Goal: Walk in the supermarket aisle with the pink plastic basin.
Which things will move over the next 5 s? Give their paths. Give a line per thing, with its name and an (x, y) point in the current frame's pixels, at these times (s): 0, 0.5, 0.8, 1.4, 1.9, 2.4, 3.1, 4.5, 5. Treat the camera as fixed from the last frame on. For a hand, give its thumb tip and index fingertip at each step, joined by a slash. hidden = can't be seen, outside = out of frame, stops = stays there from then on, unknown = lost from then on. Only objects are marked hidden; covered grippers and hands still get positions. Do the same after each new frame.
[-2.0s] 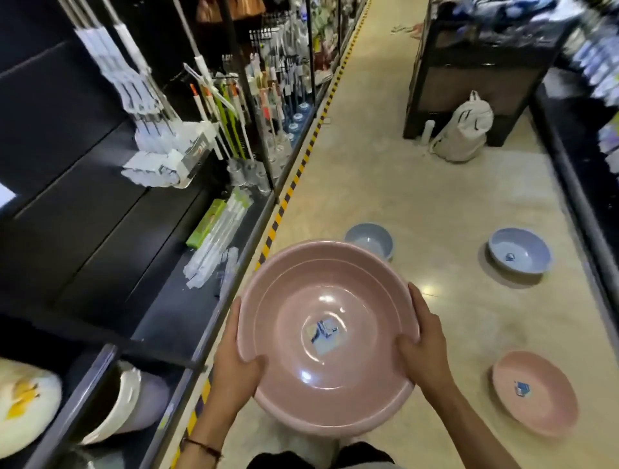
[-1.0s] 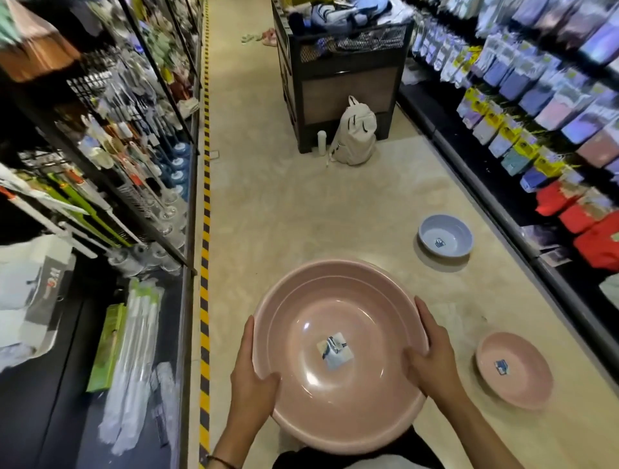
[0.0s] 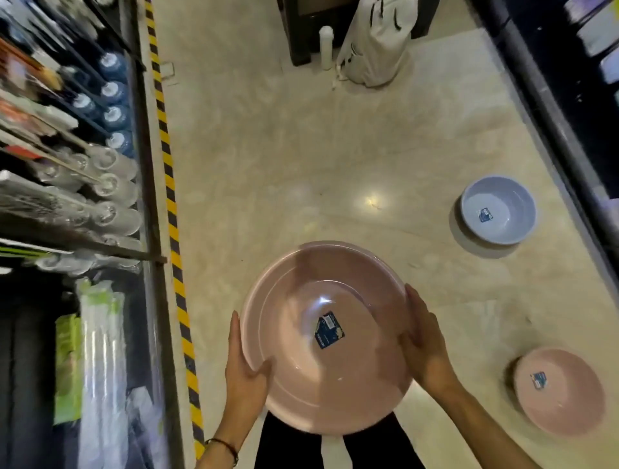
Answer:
pink plastic basin stack: (329, 337) (324, 294) (319, 292) (319, 284) (320, 284) (330, 291) (381, 306) outside outside
left hand: (273, 360)/(236, 311) (291, 304)/(273, 276) (292, 305)/(282, 284) (293, 299)/(286, 278) (292, 299)/(280, 276) (294, 300)/(282, 271) (301, 294)/(284, 232) (575, 157)/(603, 55) outside
right hand: (407, 333)/(405, 283) (365, 297)/(376, 274) (352, 299)/(361, 277) (353, 298)/(359, 275) (349, 293)/(359, 273) (367, 301)/(378, 274) (464, 351)/(504, 292) outside outside

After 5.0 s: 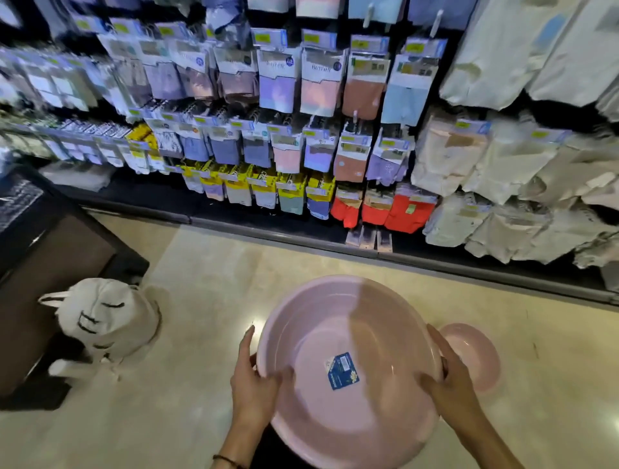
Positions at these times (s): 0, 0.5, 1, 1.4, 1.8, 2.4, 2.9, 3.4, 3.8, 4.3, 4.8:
pink plastic basin stack: (349, 372) (318, 297) (322, 281) (323, 288) (322, 304) (320, 309) (320, 309) (323, 311) (336, 294) (374, 276) (441, 304)
left hand: (290, 376)/(255, 328) (276, 278)/(260, 250) (279, 280)/(275, 251) (290, 287)/(287, 264) (291, 306)/(289, 285) (292, 312)/(290, 292) (296, 313)/(291, 292) unknown
right hand: (419, 381)/(425, 330) (377, 318)/(389, 281) (368, 295)/(377, 273) (358, 301)/(368, 284) (351, 319)/(358, 301) (346, 323)/(354, 307) (344, 326)/(355, 307) (350, 326)/(362, 308) (362, 314)/(381, 301) (402, 317)/(441, 306) (476, 348)/(522, 371)

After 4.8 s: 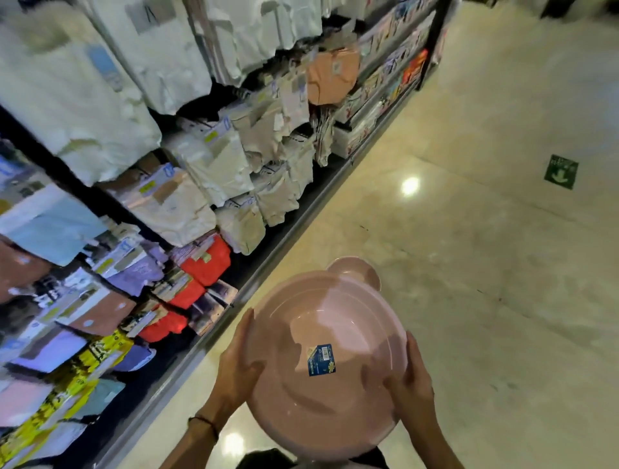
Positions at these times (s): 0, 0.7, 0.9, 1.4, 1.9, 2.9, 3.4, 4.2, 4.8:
pink plastic basin stack: (326, 365) (366, 258) (361, 239) (368, 230) (360, 264) (354, 280) (354, 279) (371, 242) (424, 149)
left hand: (263, 367)/(251, 312) (317, 253)/(313, 222) (317, 235)/(315, 203) (334, 224)/(332, 206) (333, 262)/(333, 242) (330, 279)/(329, 263) (328, 279)/(326, 261) (342, 233)/(342, 212) (377, 139)/(372, 116)
right hand: (384, 377)/(407, 331) (407, 267)/(434, 247) (405, 260)/(428, 234) (398, 234)/(417, 237) (386, 281)/(397, 265) (378, 299)/(389, 283) (375, 289)/(387, 280) (396, 261)/(413, 242) (466, 162)/(495, 139)

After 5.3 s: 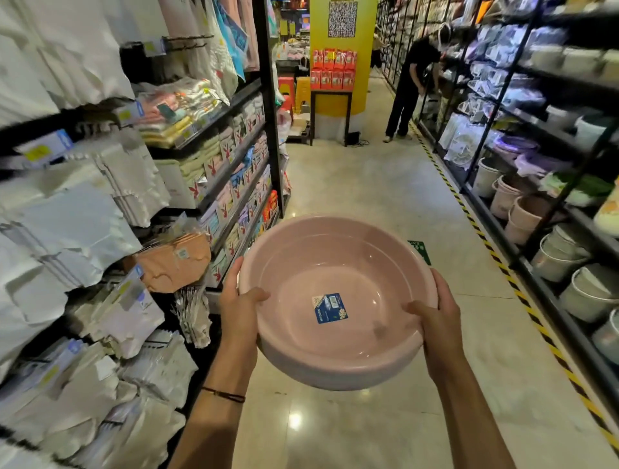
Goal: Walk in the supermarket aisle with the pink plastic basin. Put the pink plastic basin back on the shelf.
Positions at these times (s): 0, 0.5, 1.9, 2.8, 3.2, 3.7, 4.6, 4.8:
pink plastic basin stack: (338, 300) (402, 254) (510, 144) (503, 106) (497, 92) (509, 84) stops
left hand: (267, 296)/(246, 254) (332, 246)/(309, 207) (469, 132)/(466, 114) (473, 100)/(470, 88) (472, 87)/(470, 78) (487, 79)/(487, 69) (494, 75)/(497, 67) (496, 76)/(500, 70)
right hand: (405, 311)/(415, 269) (477, 257)/(491, 219) (557, 153)/(587, 137) (535, 110)/(557, 96) (525, 95)/(544, 84) (530, 89)/(545, 75) (523, 82)/(534, 74) (524, 82)/(539, 75)

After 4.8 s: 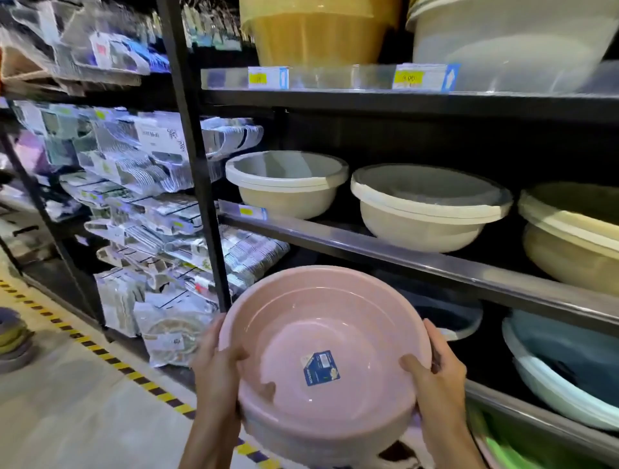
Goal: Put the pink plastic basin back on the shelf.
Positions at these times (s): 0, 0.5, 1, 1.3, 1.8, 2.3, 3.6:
pink plastic basin stack: (325, 362) (296, 314) (282, 309) (280, 302) (292, 281) (300, 276) (309, 272)
pink plastic basin: hidden hidden hidden (262, 345) (283, 310) (294, 298) (301, 296)
left hand: (244, 356)/(230, 311) (243, 300)/(237, 272) (238, 296)/(233, 272) (242, 282)/(238, 268) (258, 260)/(260, 255) (265, 248)/(271, 249) (285, 260)/(273, 252)
right hand: (395, 360)/(418, 316) (352, 319)/(373, 294) (330, 311)/(356, 295) (321, 306)/(336, 296) (331, 276)/(339, 281) (332, 267)/(353, 265) (331, 274)/(353, 280)

